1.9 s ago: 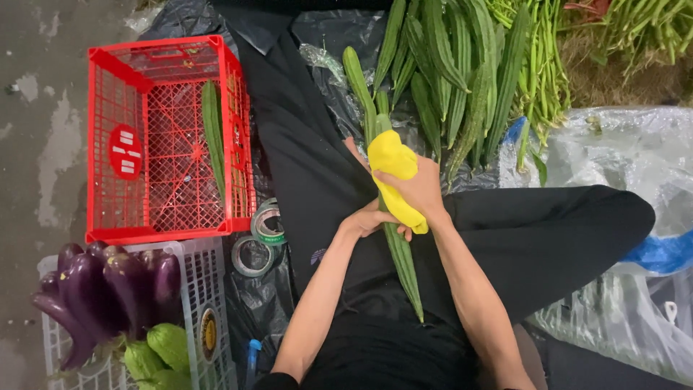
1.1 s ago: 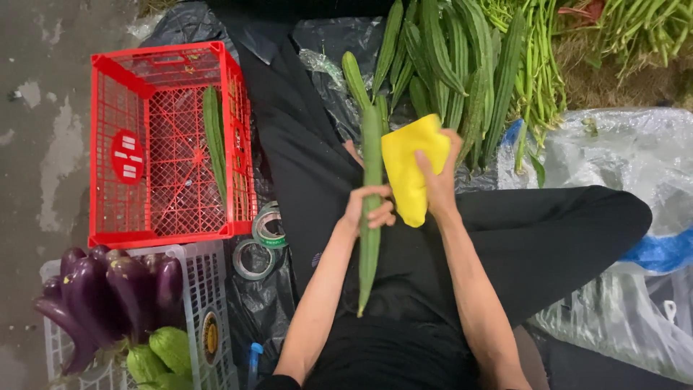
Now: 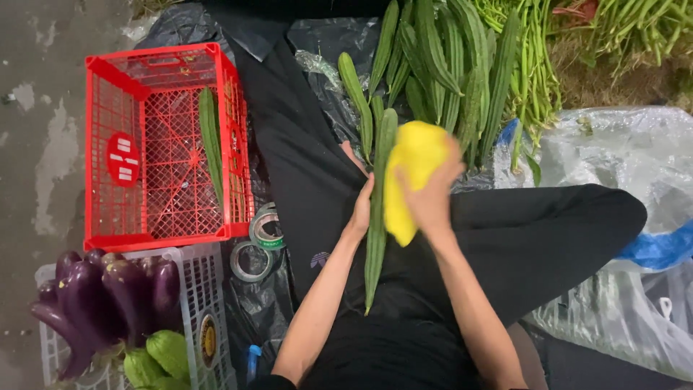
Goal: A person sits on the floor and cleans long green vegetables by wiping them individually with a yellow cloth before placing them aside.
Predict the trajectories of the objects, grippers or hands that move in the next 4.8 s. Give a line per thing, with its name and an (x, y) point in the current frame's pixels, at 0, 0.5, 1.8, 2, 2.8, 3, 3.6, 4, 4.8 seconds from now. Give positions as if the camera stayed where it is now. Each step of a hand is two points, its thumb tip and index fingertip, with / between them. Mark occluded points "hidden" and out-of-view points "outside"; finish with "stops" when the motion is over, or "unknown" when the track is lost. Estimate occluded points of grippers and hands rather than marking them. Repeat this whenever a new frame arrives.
long green ridge gourd: (378, 208) (376, 215) (376, 221) (377, 218) (374, 223) (376, 225) (376, 216) (376, 222) (379, 222)
yellow cloth: (413, 173) (377, 188) (378, 180) (380, 159) (379, 185) (383, 184) (399, 178) (373, 178) (385, 160)
left hand: (379, 171)/(381, 170) (369, 181)/(379, 178) (358, 179)/(380, 191) (360, 179)/(386, 192) (365, 184)/(384, 188) (365, 183)/(380, 181) (374, 175)/(388, 177) (366, 182)/(380, 174) (369, 176)/(389, 184)
right hand: (396, 166)/(447, 135) (369, 181)/(381, 157) (370, 183)/(381, 149) (365, 162)/(380, 130) (365, 222)/(387, 157) (374, 225)/(388, 170) (383, 196)/(403, 152) (369, 212)/(386, 171) (373, 186)/(393, 154)

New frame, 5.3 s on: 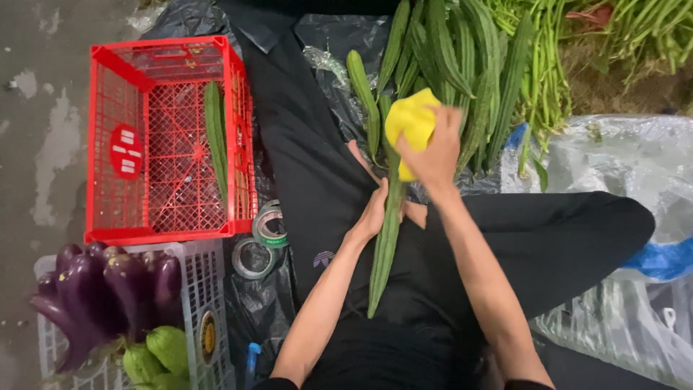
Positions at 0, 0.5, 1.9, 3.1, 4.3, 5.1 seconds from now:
yellow cloth: (410, 127) (411, 156) (402, 134) (392, 186) (410, 122) (394, 125)
left hand: (382, 176)/(399, 206) (373, 177)/(404, 182) (359, 178)/(401, 177) (385, 179)/(394, 177) (408, 194)/(399, 166) (406, 214)/(391, 161)
right hand: (402, 133)/(427, 105) (402, 168)/(418, 141) (389, 130)/(412, 103) (377, 187)/(398, 154) (392, 123)/(417, 86) (381, 139)/(387, 97)

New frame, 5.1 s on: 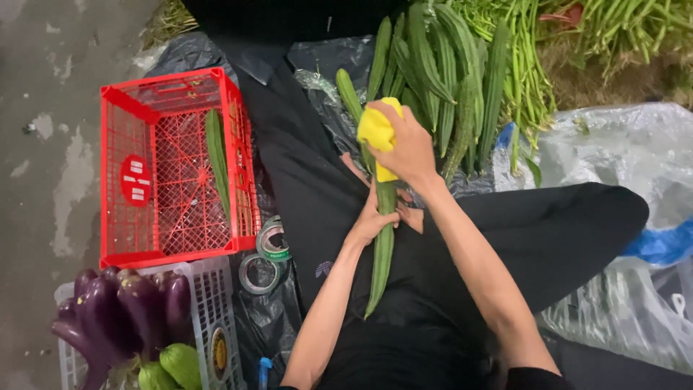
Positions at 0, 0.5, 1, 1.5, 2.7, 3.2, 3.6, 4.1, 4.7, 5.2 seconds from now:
long green ridge gourd: (386, 211) (381, 222) (389, 211) (384, 223) (382, 210) (382, 225) (371, 212) (371, 220) (384, 222) (373, 209)
yellow cloth: (380, 132) (380, 187) (387, 134) (385, 174) (374, 133) (373, 182) (369, 127) (378, 180) (400, 176) (413, 180)
left hand: (400, 217)/(382, 167) (395, 210)/(378, 180) (402, 220)/(398, 180) (399, 219)/(385, 183) (397, 207)/(391, 191) (395, 214)/(391, 196) (385, 218)/(379, 210) (378, 217)/(384, 202) (392, 200)/(384, 175) (364, 172)/(379, 174)
right hand: (369, 146)/(371, 106) (370, 199)/(374, 164) (372, 137)/(386, 103) (369, 176)/(384, 140) (357, 136)/(369, 104) (357, 186)/(368, 157) (352, 123)/(366, 101) (360, 179)/(370, 149) (389, 173)/(411, 141) (406, 176)/(427, 143)

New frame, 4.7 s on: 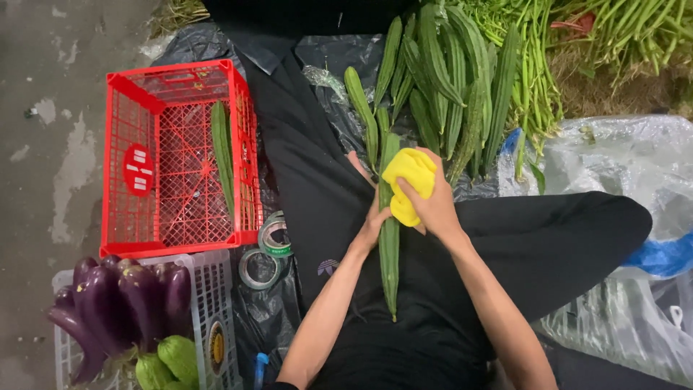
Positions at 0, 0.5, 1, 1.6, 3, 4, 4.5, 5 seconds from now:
long green ridge gourd: (389, 225) (379, 213) (376, 205) (373, 217) (375, 217) (391, 213) (385, 217) (383, 210)
yellow cloth: (408, 181) (420, 185) (400, 183) (402, 171) (385, 157) (431, 153) (413, 166) (397, 159)
left hand: (398, 204)/(390, 178) (371, 176)/(386, 177) (371, 192)/(381, 195) (368, 201)/(372, 184) (381, 202)/(379, 193) (406, 214)/(407, 203) (399, 214)/(401, 206) (397, 207)/(395, 202)
right hand: (397, 177)/(420, 146) (414, 180)/(436, 148) (390, 187)/(399, 150) (391, 176)/(408, 138) (369, 166)/(396, 119) (409, 179)/(423, 150) (404, 205)/(407, 160) (387, 177)/(401, 149)

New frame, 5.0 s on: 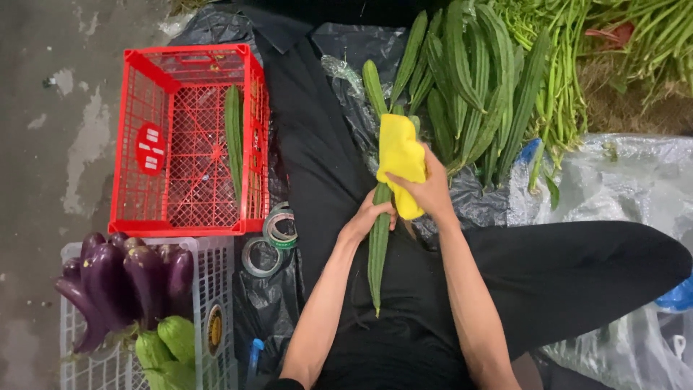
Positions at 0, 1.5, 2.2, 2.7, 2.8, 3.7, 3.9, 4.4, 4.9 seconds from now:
long green ridge gourd: (381, 211) (366, 206) (372, 203) (373, 209) stops
yellow cloth: (401, 160) (410, 148) (415, 143) (395, 169) (395, 168) (396, 173) (392, 179) (387, 183) (394, 181)
left hand: (396, 209)/(395, 204) (356, 177)/(387, 174) (363, 177)/(386, 173) (371, 173)/(386, 184) (372, 174)/(386, 184) (371, 171)/(386, 185) (375, 170)/(380, 183) (374, 173)/(382, 182) (359, 171)/(379, 176)
right hand: (388, 178)/(406, 151) (393, 161)/(413, 143) (405, 165)/(426, 143) (387, 187)/(386, 173) (386, 185)/(384, 173) (384, 186)/(391, 192) (384, 191)/(389, 171) (379, 184)/(384, 177) (385, 178)/(393, 179)

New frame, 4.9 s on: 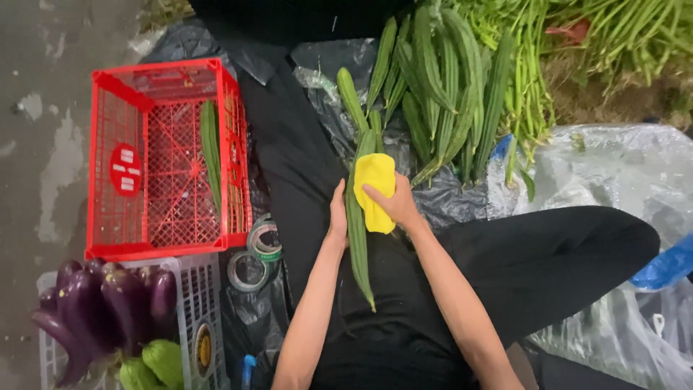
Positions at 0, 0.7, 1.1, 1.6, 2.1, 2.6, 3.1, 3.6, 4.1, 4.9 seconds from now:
long green ridge gourd: (356, 219) (359, 221) (362, 222) (361, 217) (358, 221) (360, 234) (368, 228) (353, 201) (360, 199) (365, 183)
yellow cloth: (375, 187) (380, 184) (379, 184) (365, 197) (366, 233) (357, 222) (388, 200) (356, 210) (359, 194) (351, 217)
left hand: (341, 179)/(360, 183) (343, 187)/(355, 201) (348, 185)/(364, 197) (336, 187)/(362, 185) (359, 179)/(380, 174) (345, 191)/(361, 192) (359, 198)/(370, 188) (347, 174)/(363, 161) (372, 200)/(364, 170) (391, 198)/(372, 155)
right hand: (365, 185)/(373, 185) (389, 170)/(401, 153) (379, 169)/(381, 148) (347, 195)/(353, 174) (353, 227)/(361, 201) (338, 229)/(351, 202) (382, 183)/(396, 167) (335, 207)/(355, 180) (343, 186)/(362, 165) (337, 199)/(350, 179)

